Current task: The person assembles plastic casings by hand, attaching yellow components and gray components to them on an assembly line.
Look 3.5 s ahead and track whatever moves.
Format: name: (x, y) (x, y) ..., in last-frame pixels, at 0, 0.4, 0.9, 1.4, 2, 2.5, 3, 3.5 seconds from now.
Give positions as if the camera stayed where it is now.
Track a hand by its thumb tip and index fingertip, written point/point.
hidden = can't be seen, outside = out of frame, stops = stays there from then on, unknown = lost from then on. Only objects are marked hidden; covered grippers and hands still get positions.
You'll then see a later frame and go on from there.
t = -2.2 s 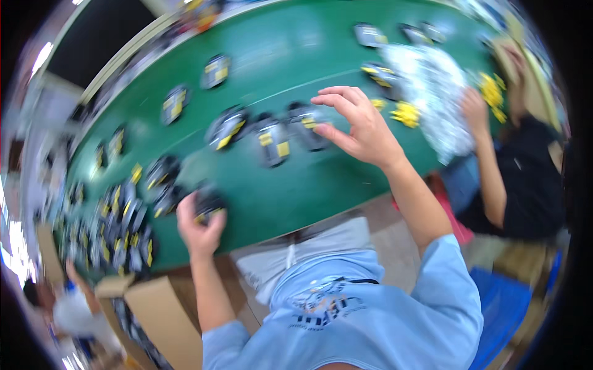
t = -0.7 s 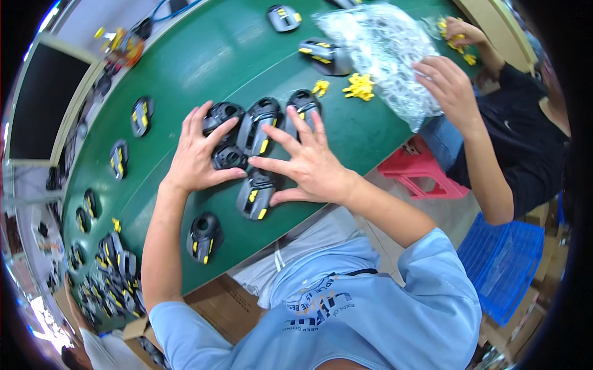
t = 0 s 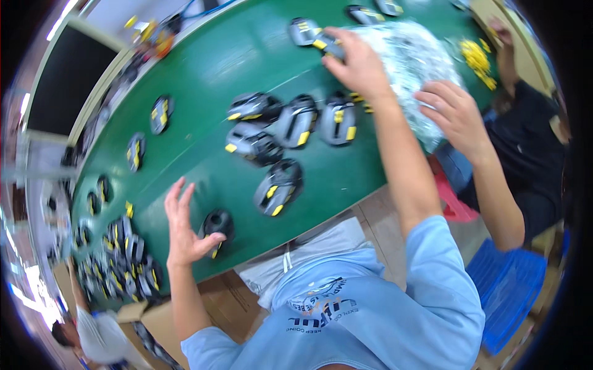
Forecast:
black and gray mouse casing with yellow buttons: (217, 231) (210, 240) (199, 246) stops
mouse casing with gray rear cover: (331, 46) (169, 196) (169, 203) (169, 211) (169, 211) (183, 203) (195, 183) (195, 183)
black and gray mouse casing with yellow buttons: hidden hidden (121, 234) (111, 213) (174, 212) stops
black and gray mouse casing with yellow buttons: hidden (131, 254) (131, 254) (131, 254) (139, 240) (154, 223) stops
left hand: (229, 233)/(192, 180) (222, 245)/(198, 226) (147, 262)/(120, 266) (119, 213)/(109, 212) (147, 238)/(130, 229) (163, 246)/(135, 236) (177, 260)/(151, 252) (139, 232)/(121, 222)
right hand: (325, 59)/(324, 29) (190, 194)/(161, 186) (181, 223)/(159, 217) (211, 274)/(185, 267) (201, 222)/(178, 209) (196, 208)/(175, 195) (228, 160)/(193, 129) (254, 131)/(235, 96)

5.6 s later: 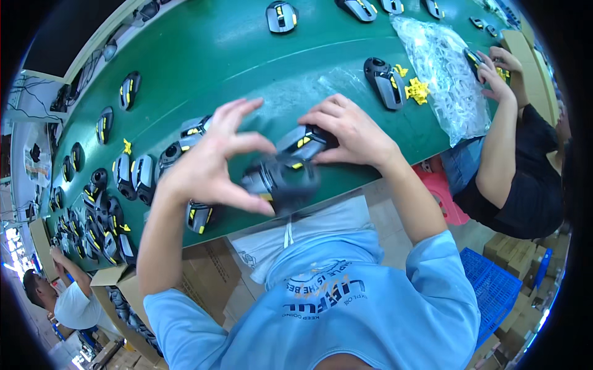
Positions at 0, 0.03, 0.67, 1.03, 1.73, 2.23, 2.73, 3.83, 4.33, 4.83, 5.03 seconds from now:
black and gray mouse casing with yellow buttons: (281, 183) (285, 193) (305, 184) (301, 175) (221, 216) (133, 175) (163, 149) (255, 75) (144, 201) (189, 203) (155, 234)
black and gray mouse casing with yellow buttons: (199, 215) (199, 215) (199, 215) (199, 215) (199, 215) (199, 215) (199, 215) (326, 156) hidden hidden hidden
black and gray mouse casing with yellow buttons: (306, 143) (303, 143) (302, 132) (351, 96) (340, 116) (340, 116) (340, 116) (340, 116) (340, 116) hidden hidden
black and gray mouse casing with yellow buttons: (144, 178) (144, 178) (144, 178) (144, 178) (144, 178) (158, 183) (195, 151) (265, 106) stops
black and gray mouse casing with yellow buttons: (157, 220) (157, 220) (157, 220) (157, 220) (157, 220) (157, 220) (157, 220) (274, 162) stops
small bunch of yellow plastic parts: (127, 146) (127, 146) (127, 146) (127, 146) (127, 146) (127, 146) (127, 146) (127, 146) (127, 146) (136, 156) (126, 198)
left hand: (262, 197)/(267, 141) (269, 219)/(276, 163) (300, 204)/(298, 159) (303, 191)/(297, 149) (233, 243)/(187, 206) (118, 189)/(128, 175) (153, 160)/(159, 147) (249, 88)/(229, 82) (143, 211)/(133, 216) (181, 221)/(163, 216) (145, 267)/(137, 232)
right hand: (319, 159)/(302, 119) (318, 157)/(303, 116) (309, 147)/(300, 104) (350, 112)/(358, 73) (233, 235)/(198, 201) (178, 204)/(151, 187) (215, 172)/(191, 152) (327, 178)/(314, 163) (142, 163)/(126, 156) (140, 156)/(137, 152) (136, 207)/(129, 199)

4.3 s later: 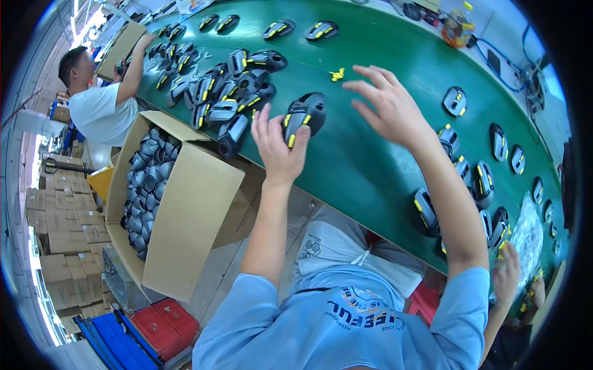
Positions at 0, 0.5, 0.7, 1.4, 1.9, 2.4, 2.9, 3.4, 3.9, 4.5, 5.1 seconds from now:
black and gray mouse casing with yellow buttons: (303, 118) (321, 159) (278, 148) (240, 127) (347, 124) (390, 165) (393, 193) (358, 153) (364, 158) (408, 213) (406, 208)
small bunch of yellow plastic parts: (337, 74) (331, 86) (293, 98) (509, 153) (504, 232) (505, 230) (505, 230) (505, 230) (505, 230) hidden hidden
left hand: (312, 127)/(286, 117) (323, 169)/(302, 146) (259, 162)/(269, 130) (241, 129)/(258, 118) (354, 136)/(351, 112) (395, 189)/(394, 143) (394, 209)/(396, 174) (371, 153)/(368, 135) (374, 146)/(377, 136) (412, 191)/(420, 190) (415, 198)/(417, 191)
right hand: (358, 104)/(353, 83) (337, 90)/(337, 85) (294, 114)/(295, 102) (497, 167)/(499, 159) (503, 242)/(507, 232) (458, 218)/(466, 198) (424, 210)/(433, 183) (518, 253)/(519, 253) (533, 256)/(531, 254) (426, 217)/(429, 210) (427, 219)/(437, 197)

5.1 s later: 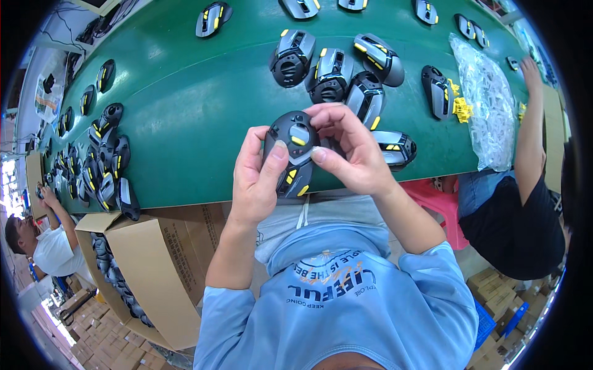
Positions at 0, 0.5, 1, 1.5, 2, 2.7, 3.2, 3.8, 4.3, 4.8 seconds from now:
black and gray mouse casing with yellow buttons: (290, 154) (287, 171) (261, 175) (205, 153) (218, 205) (176, 163) (168, 182) (172, 172) (217, 193) (230, 202)
curved gray plastic cover: hidden hidden hidden hidden hidden hidden (93, 239) (240, 178) (225, 179) (245, 162)
left hand: (279, 144)/(284, 131) (276, 176)/(269, 158) (233, 180)/(243, 161) (173, 142)/(203, 124) (180, 211)/(197, 200) (108, 230)/(111, 231) (96, 246)/(99, 247) (185, 176)/(159, 173) (230, 208)/(196, 176) (234, 215)/(212, 175)
right hand: (314, 153)/(311, 120) (303, 181)/(290, 152) (273, 180)/(260, 158) (491, 93)/(489, 84) (276, 69)/(265, 63) (159, 131)/(165, 145) (158, 148)/(157, 140) (250, 194)/(240, 178) (228, 171)/(224, 162) (252, 180)/(232, 149)

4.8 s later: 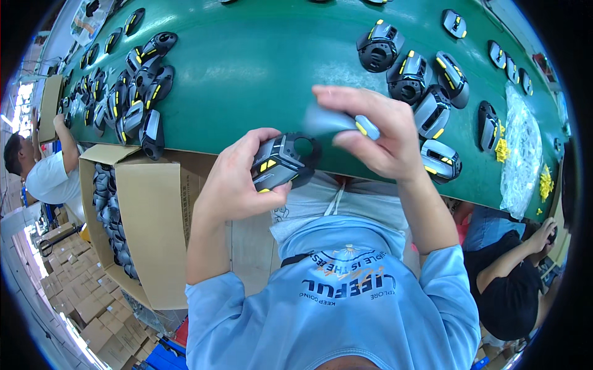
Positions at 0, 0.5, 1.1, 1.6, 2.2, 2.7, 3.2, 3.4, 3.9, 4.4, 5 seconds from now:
black and gray mouse casing with yellow buttons: (284, 162) (283, 158) (304, 150) (309, 148) (311, 157) (327, 169) (342, 173) (343, 173) (291, 148) (214, 101) (241, 108)
curved gray plastic cover: (331, 121) (331, 151) (322, 138) (325, 135) (328, 142) (338, 152) (319, 147) (312, 146) (290, 140) (216, 98) (235, 91)
left hand: (280, 178)/(270, 129) (285, 182)/(282, 135) (304, 173)/(294, 120) (308, 170)/(294, 118) (310, 176)/(300, 125) (312, 187)/(306, 146) (339, 196)/(333, 156) (336, 183)/(332, 147) (291, 178)/(274, 123) (230, 112)/(220, 90) (228, 108)/(232, 98)
right hand: (329, 142)/(323, 103) (346, 138)/(331, 126) (332, 142)/(332, 123) (323, 160)/(336, 121) (328, 167)/(331, 124) (316, 163)/(316, 135) (364, 124)/(345, 150) (362, 123)/(346, 142) (308, 157)/(306, 125) (197, 107)/(227, 89) (266, 86)/(264, 67)

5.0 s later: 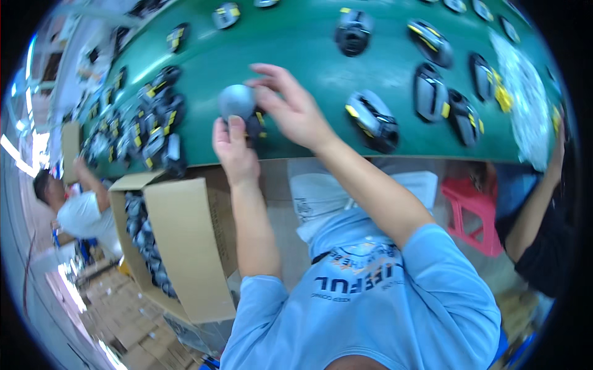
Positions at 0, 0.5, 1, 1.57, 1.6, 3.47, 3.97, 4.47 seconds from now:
black and gray mouse casing with yellow buttons: (245, 116) (260, 135) (265, 133) (283, 133) (285, 132) (261, 76) (230, 123) (326, 133)
curved gray plastic cover: (236, 102) (258, 129) (266, 124) (289, 130) (291, 130) hidden hidden hidden
left hand: (232, 117)/(235, 109) (265, 146)/(255, 109) (274, 140)/(251, 109) (290, 152)/(269, 113) (294, 152)/(272, 114) (222, 110)/(226, 105) (205, 122)/(224, 104) (313, 118)/(319, 109)
right hand: (257, 88)/(254, 74) (275, 137)/(266, 126) (281, 138)/(272, 132) (307, 149)/(305, 133) (311, 148)/(309, 132) (511, 87)/(511, 88) (524, 159)/(526, 156) (395, 159)/(398, 150)

